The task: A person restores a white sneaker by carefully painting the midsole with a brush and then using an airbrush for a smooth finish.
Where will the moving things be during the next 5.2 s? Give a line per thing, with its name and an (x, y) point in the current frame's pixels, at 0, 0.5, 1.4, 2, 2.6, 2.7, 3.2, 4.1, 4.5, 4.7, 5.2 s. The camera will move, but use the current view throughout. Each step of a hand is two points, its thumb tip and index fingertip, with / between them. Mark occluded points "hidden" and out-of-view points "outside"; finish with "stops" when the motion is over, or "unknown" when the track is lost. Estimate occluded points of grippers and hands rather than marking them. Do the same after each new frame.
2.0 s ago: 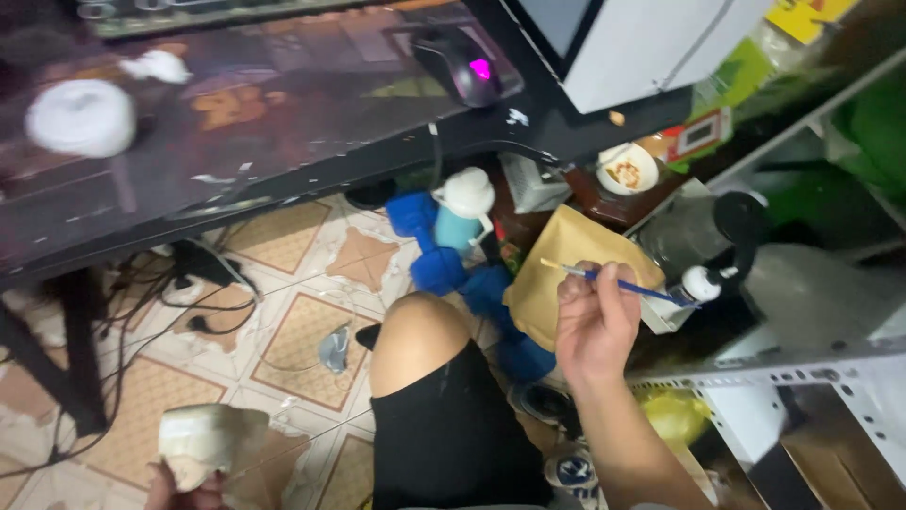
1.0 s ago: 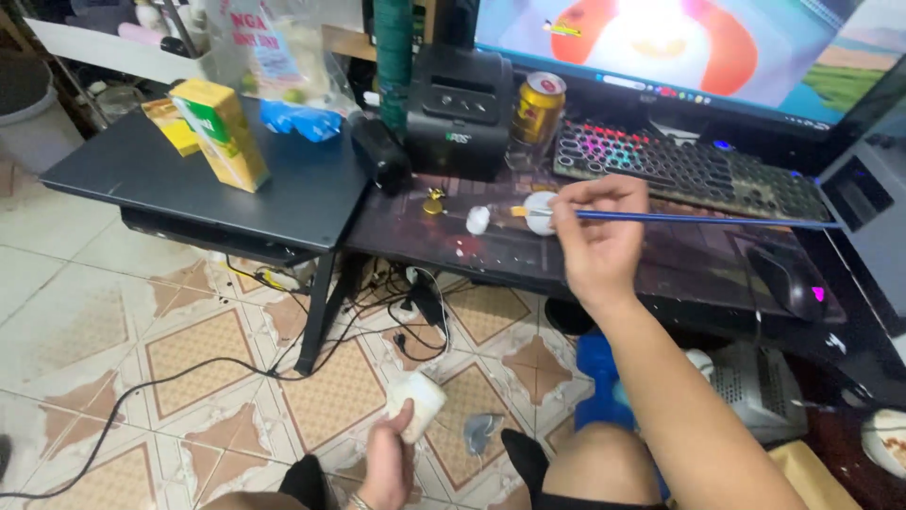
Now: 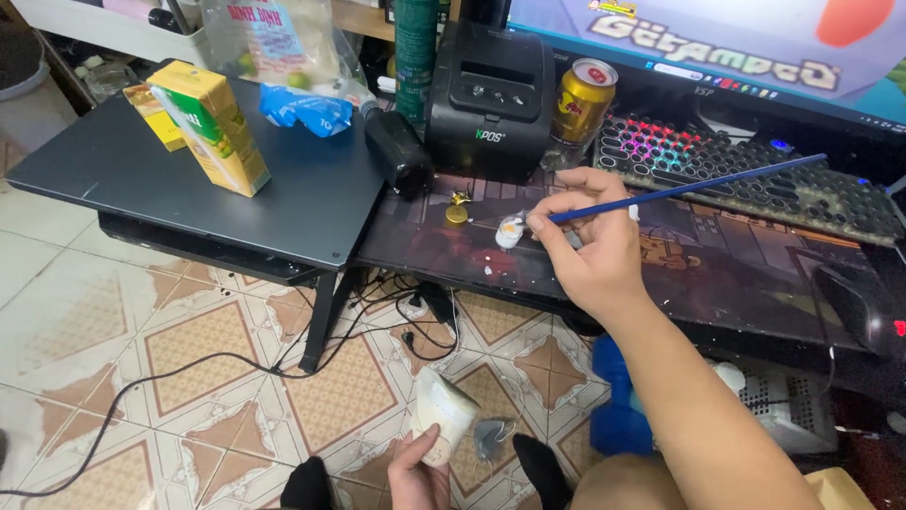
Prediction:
white sneaker: (443, 411) (444, 409) (475, 470) outside outside outside outside outside outside outside outside
blue-handled paintbrush: (658, 194) (679, 200) outside outside outside outside outside outside outside outside outside
left hand: (435, 428)/(433, 406) (430, 424)/(438, 400) outside/(469, 443) outside outside outside outside outside outside outside outside
right hand: (535, 218)/(563, 182) (547, 212)/(579, 181) outside outside outside outside outside outside outside outside outside

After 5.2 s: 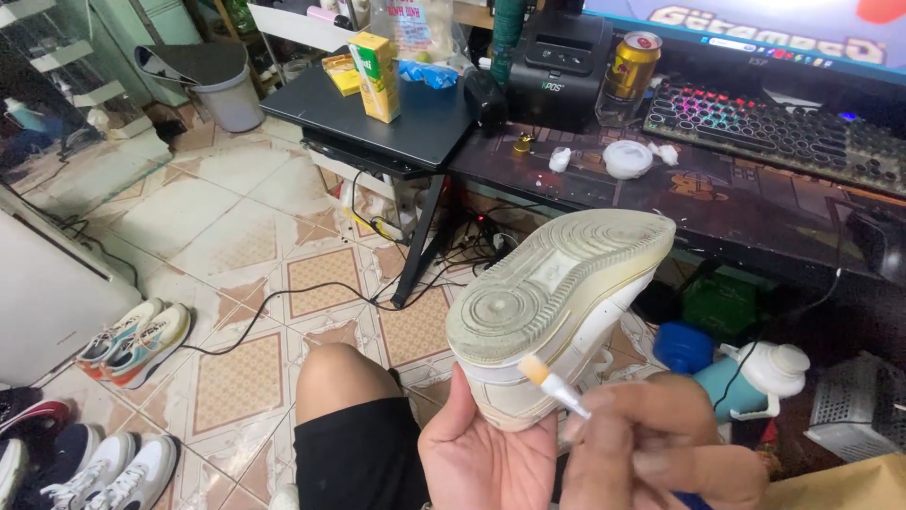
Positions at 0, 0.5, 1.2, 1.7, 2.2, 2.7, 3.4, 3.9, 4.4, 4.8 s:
white sneaker: (549, 307) (558, 310) (554, 314) (551, 316) (476, 323) (444, 324) (433, 325) (435, 330) (441, 332) (445, 332)
blue-handled paintbrush: (626, 443) (665, 437) (656, 451) (685, 427) (598, 450) (559, 444) (550, 446) (572, 443) (586, 449) (532, 464)
left hand: (459, 366)/(497, 316) (455, 370)/(496, 326) (453, 374)/(486, 330) (455, 370)/(492, 320) (491, 386)/(489, 334) (538, 413)/(492, 358) (524, 404)/(520, 399) (518, 415)/(484, 358) (498, 425)/(479, 362) (511, 415)/(496, 380)
right hand: (612, 408)/(648, 461) (634, 389)/(671, 445) (631, 413)/(675, 459) (649, 374)/(673, 430) (592, 408)/(587, 447) (542, 429)/(601, 438) (560, 481)/(548, 416) (577, 399)/(565, 437) (582, 406)/(576, 430) (491, 460)/(552, 416)

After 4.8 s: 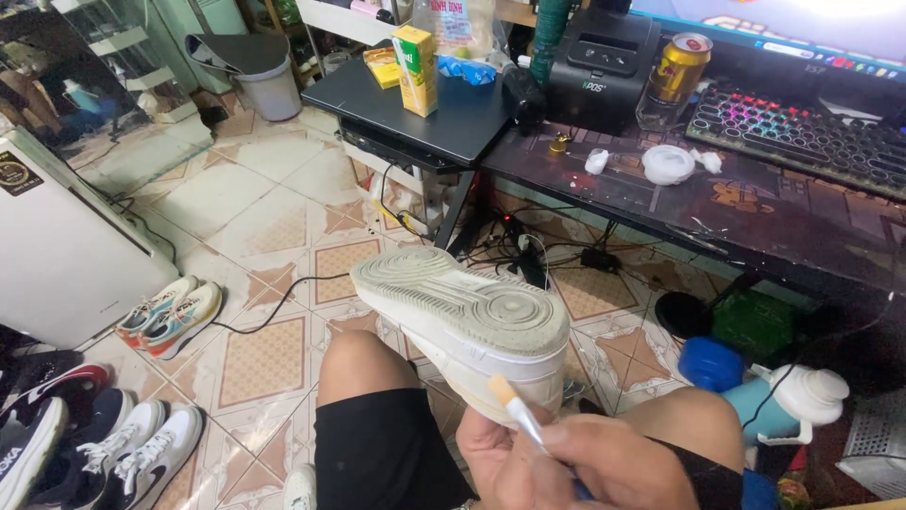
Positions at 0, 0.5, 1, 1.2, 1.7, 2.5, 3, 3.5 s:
white sneaker: (471, 324) (475, 323) (489, 322) (493, 321) (516, 321) (523, 322) (527, 327) (512, 315)
blue-handled paintbrush: (555, 460) (606, 444) (675, 439) (691, 435) (679, 449) (654, 444) (677, 432) (741, 410)
left hand: (533, 412)/(519, 377) (521, 415)/(507, 356) (517, 411)/(509, 343) (510, 411)/(506, 341) (495, 393)/(503, 334) (496, 390)/(505, 331) (492, 382)/(509, 331) (470, 328)/(498, 298)
right hand: (514, 453)/(578, 414) (591, 398)/(609, 443) (659, 390)/(697, 448) (672, 373)/(648, 445) (675, 391)/(663, 440) (636, 396)/(673, 441) (646, 373)/(661, 417) (723, 362)/(753, 404)

